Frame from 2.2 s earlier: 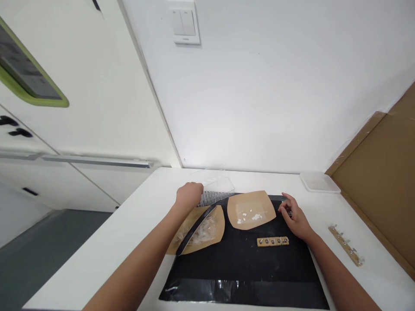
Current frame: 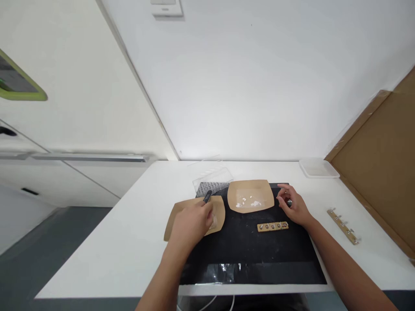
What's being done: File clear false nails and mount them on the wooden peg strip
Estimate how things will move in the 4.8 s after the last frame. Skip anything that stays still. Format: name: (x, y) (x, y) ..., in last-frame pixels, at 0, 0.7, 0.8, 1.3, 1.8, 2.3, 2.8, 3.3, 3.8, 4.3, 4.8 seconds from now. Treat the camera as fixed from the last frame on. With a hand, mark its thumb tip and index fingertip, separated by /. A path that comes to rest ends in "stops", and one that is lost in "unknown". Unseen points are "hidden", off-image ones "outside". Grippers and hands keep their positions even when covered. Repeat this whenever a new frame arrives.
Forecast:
clear false nail: hidden hidden hidden (227, 220) (234, 217) (267, 198) (261, 202) (253, 211) (257, 204) (255, 206) (248, 219)
left hand: (209, 212)/(208, 217) (203, 219)/(207, 218) (201, 219)/(206, 218) (225, 215)/(225, 209) (219, 214)/(225, 213) (198, 213)/(194, 209) (222, 212)/(221, 206) (250, 216)/(253, 215) (221, 213)/(220, 211) (216, 217)/(219, 214) (245, 222)/(248, 222)
right hand: (279, 198)/(278, 186) (279, 198)/(279, 188) (281, 197)/(281, 187) (234, 247)/(230, 230) (240, 223)/(232, 221) (270, 196)/(271, 199) (262, 201)/(263, 201) (255, 212)/(252, 209) (259, 205)/(259, 206) (257, 208)/(256, 208) (249, 221)/(247, 216)

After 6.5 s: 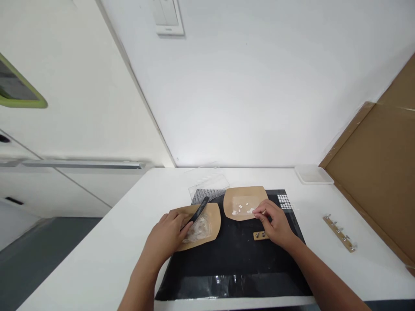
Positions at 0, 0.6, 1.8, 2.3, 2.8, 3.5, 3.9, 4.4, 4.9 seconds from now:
black curved nail file: (197, 213) (237, 201) (237, 197) (239, 196) (236, 198) (234, 201) stops
clear false nail: (254, 213) (253, 207) (251, 199) (247, 202) (247, 196) (243, 204) (247, 194) (245, 197) (245, 199)
left hand: (191, 220)/(191, 219) (235, 201)/(234, 201) (244, 205)/(247, 211) (242, 205)/(244, 216) (241, 206)/(243, 217) (240, 207)/(241, 218) stops
right hand: (258, 213)/(255, 215) (256, 208)/(255, 211) (253, 199)/(255, 206) (250, 201)/(251, 208) (251, 199)/(250, 205) (250, 201)/(249, 206) (253, 198)/(249, 201) stops

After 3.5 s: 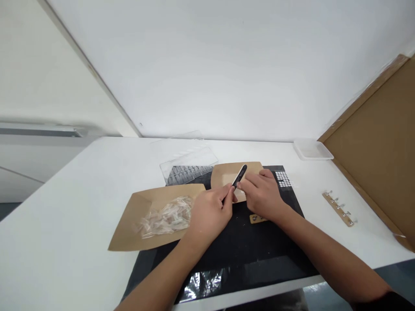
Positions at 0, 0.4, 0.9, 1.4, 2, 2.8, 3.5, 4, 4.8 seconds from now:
black curved nail file: (235, 184) (236, 182) (235, 182) (235, 184) (235, 180) (236, 176) stops
clear false nail: (237, 184) (242, 171) (240, 174) (239, 177) (240, 177) (244, 186) (243, 187) (247, 188) (246, 190)
left hand: (234, 187)/(235, 201) (234, 188)/(235, 202) (233, 187)/(234, 202) (233, 188)/(234, 203) (233, 187)/(233, 202) (233, 186)/(241, 187) (240, 190)/(244, 191) (244, 189)/(245, 189) (244, 191)/(244, 195)
right hand: (247, 179)/(245, 186) (250, 176)/(245, 180) (250, 176)/(244, 180) (250, 176)/(246, 183) (246, 178)/(243, 185) (246, 189)/(249, 187) (244, 191)/(245, 190) (249, 187)/(253, 194) (247, 193)/(246, 190)

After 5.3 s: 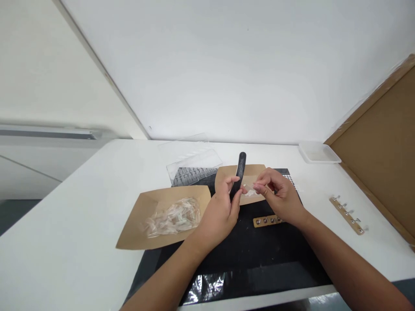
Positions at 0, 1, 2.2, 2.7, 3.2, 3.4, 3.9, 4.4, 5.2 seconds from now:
black curved nail file: (237, 178) (246, 189) (245, 188) (244, 187) (248, 182) (245, 187) stops
clear false nail: (253, 185) (248, 189) (250, 178) (247, 185) (259, 179) (262, 178) (247, 190) (246, 183) (248, 184)
left hand: (240, 192)/(239, 181) (247, 196)/(252, 195) (244, 194)/(249, 201) (243, 193)/(249, 196) (244, 193)/(247, 180) (243, 193)/(244, 178) (245, 194)/(248, 213) stops
right hand: (253, 186)/(257, 192) (249, 186)/(255, 192) (252, 179)/(258, 188) (250, 183)/(255, 191) (262, 179)/(266, 186) (262, 179)/(267, 186) (251, 185)/(256, 193) (250, 182)/(256, 190) (251, 180)/(256, 189)

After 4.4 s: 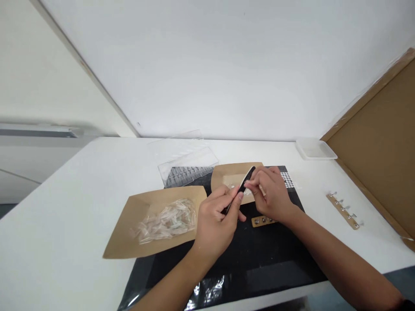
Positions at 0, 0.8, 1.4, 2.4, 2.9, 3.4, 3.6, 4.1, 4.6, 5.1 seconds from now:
black curved nail file: (241, 188) (243, 187) (242, 189) (241, 188) (170, 201) (177, 210) (165, 233) stops
clear false nail: (245, 183) (248, 185) (250, 176) (259, 181) (266, 178) (260, 186) (253, 189) (253, 191) (249, 197) (245, 199)
left hand: (244, 194)/(249, 214) (242, 193)/(248, 214) (243, 193)/(250, 209) (242, 192)/(246, 189) (176, 207)/(171, 189) (192, 213)/(185, 205) (246, 200)/(244, 194) (252, 194)/(252, 193) (245, 198)/(250, 202) (237, 200)/(245, 199)
right hand: (250, 182)/(256, 190) (251, 180)/(256, 189) (253, 177)/(258, 186) (260, 180)/(265, 188) (269, 177)/(270, 186) (261, 185)/(259, 194) (257, 188)/(259, 197) (254, 191)/(257, 201) (251, 196)/(256, 207) (247, 199)/(254, 206)

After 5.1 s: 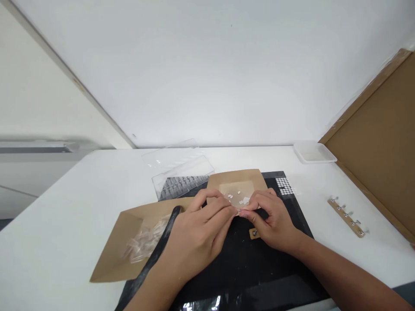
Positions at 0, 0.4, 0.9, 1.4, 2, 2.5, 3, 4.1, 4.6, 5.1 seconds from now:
clear false nail: (239, 212) (248, 201) (251, 199) (252, 198) (244, 208) (243, 208) (242, 204) (243, 208) (246, 215) (253, 226)
left hand: (230, 213)/(238, 212) (229, 208)/(228, 213) (234, 208)/(243, 206) (225, 201)/(234, 193) (240, 213)/(244, 208) (237, 212)/(242, 212) (228, 208)/(234, 208) (239, 212)/(243, 209) (243, 217)/(242, 218) (255, 226)/(244, 215)
right hand: (241, 211)/(249, 218) (249, 200)/(256, 210) (253, 197)/(258, 205) (254, 197)/(256, 206) (246, 208)/(250, 216) (244, 208)/(249, 216) (245, 205)/(251, 215) (244, 205)/(246, 207) (242, 226)/(248, 223) (257, 251)/(252, 228)

